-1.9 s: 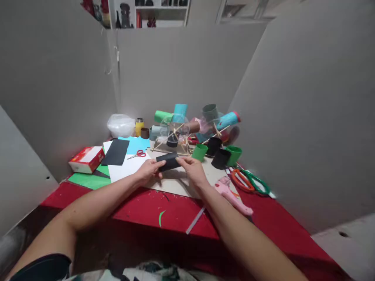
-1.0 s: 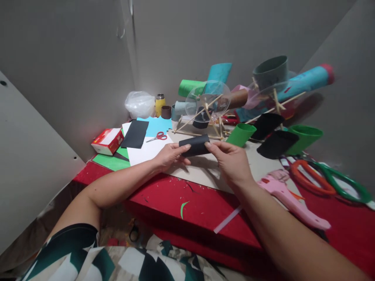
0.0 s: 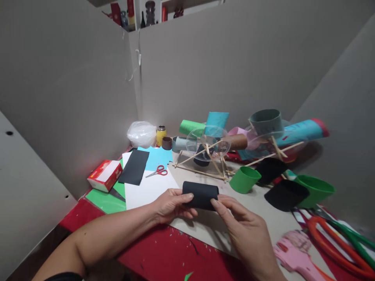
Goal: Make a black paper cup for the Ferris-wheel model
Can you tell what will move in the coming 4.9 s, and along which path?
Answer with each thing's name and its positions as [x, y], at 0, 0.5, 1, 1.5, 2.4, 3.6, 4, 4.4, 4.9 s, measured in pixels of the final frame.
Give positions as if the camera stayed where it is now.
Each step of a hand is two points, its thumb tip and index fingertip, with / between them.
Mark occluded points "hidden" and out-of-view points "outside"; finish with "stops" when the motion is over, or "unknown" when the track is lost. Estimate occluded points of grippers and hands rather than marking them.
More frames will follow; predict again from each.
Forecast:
curled black paper strip: [200, 195] [199, 191] [197, 199] [197, 199] [208, 198] [206, 195] [210, 197] [216, 193] [212, 192]
left hand: [194, 195]/[196, 201] [195, 195]/[196, 199] [196, 204]/[200, 208] [191, 200]/[196, 205] [194, 198]/[185, 201] [200, 201]/[198, 211] [200, 200]/[194, 215] [154, 154]/[151, 149] [141, 159]/[135, 149]
right hand: [212, 202]/[211, 206] [210, 197]/[211, 206] [205, 209]/[204, 209] [206, 210]/[205, 206] [217, 202]/[215, 206] [221, 197]/[215, 205] [219, 200]/[216, 204] [227, 198]/[223, 198] [224, 199]/[218, 201]

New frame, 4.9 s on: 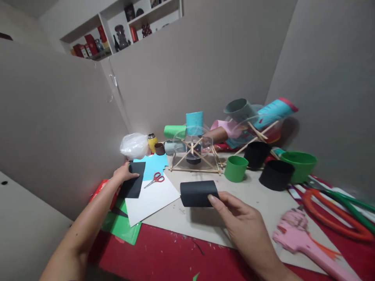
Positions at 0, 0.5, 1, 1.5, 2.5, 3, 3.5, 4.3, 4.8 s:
curled black paper strip: [199, 194] [202, 197] [217, 190] [215, 188] [205, 184] [205, 185] [202, 183] [215, 211] [218, 213]
flat black paper sheet: [132, 180] [131, 158] [179, 241] stops
left hand: [138, 173]/[130, 164] [127, 147]/[125, 149] [167, 176]/[165, 176] [204, 190]/[203, 191] [198, 182]/[198, 189] [198, 180]/[197, 190] [192, 181]/[192, 193] [200, 185]/[203, 194] [201, 190]/[204, 192]
right hand: [208, 198]/[207, 200] [219, 196]/[218, 209] [244, 187]/[229, 185] [238, 190]/[226, 194] [219, 187]/[210, 189] [214, 191]/[215, 202] [213, 190]/[212, 198] [222, 185]/[217, 184] [219, 184]/[211, 190]

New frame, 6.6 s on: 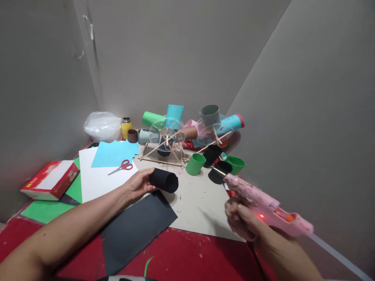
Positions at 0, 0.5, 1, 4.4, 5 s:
curled black paper strip: [163, 180] [170, 182] [173, 184] [167, 176] [168, 178]
pink hot glue gun: hidden [224, 185] [219, 185] [194, 209] [187, 208]
left hand: [155, 170]/[156, 171] [159, 173]/[160, 174] [167, 179]/[168, 181] [172, 187]/[173, 186] [175, 192]/[173, 193]

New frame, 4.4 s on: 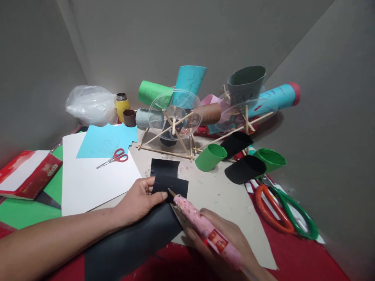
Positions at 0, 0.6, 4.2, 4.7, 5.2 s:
pink hot glue gun: [205, 229] [194, 227] [228, 214] [247, 218] [251, 215]
left hand: [174, 195]/[175, 190] [178, 202]/[175, 201] unknown
right hand: [188, 223]/[196, 235] [178, 222]/[190, 233] [211, 209]/[220, 223] [223, 203]/[231, 215] [228, 202]/[236, 218]

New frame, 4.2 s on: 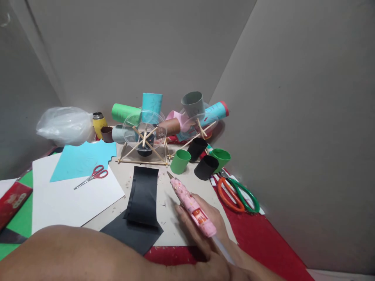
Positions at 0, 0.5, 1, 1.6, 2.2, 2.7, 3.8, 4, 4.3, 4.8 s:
pink hot glue gun: [192, 207] [204, 206] [206, 203] [197, 196] [192, 192] [193, 193] [197, 192] [196, 191] [191, 188] [195, 189]
right hand: [180, 206]/[188, 216] [188, 199]/[194, 207] [191, 197]/[198, 209] [191, 199]/[198, 208] [189, 198]/[194, 205] [190, 194]/[194, 204] [190, 196]/[199, 205] [191, 197]/[199, 205] [189, 196]/[193, 201] [192, 192]/[196, 200]

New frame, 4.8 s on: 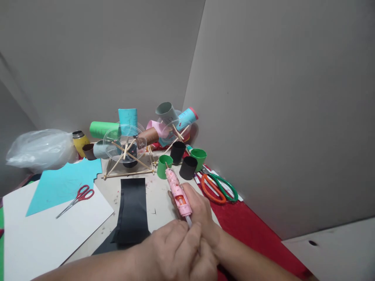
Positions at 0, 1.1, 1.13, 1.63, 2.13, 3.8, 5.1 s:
pink hot glue gun: [178, 192] [191, 187] [192, 187] [185, 207] [163, 241] [178, 223] [167, 252]
left hand: [208, 254]/[208, 245] [201, 247]/[210, 241] [198, 243]/[207, 239] [169, 203]/[180, 198] [211, 232]/[206, 208] [106, 256]/[124, 242] [127, 243]/[124, 244]
right hand: [176, 196]/[180, 203] [178, 189]/[179, 198] [178, 189]/[179, 198] [166, 217]/[171, 223] [159, 255]/[148, 250] [167, 239]/[181, 254] [156, 270]/[148, 259]

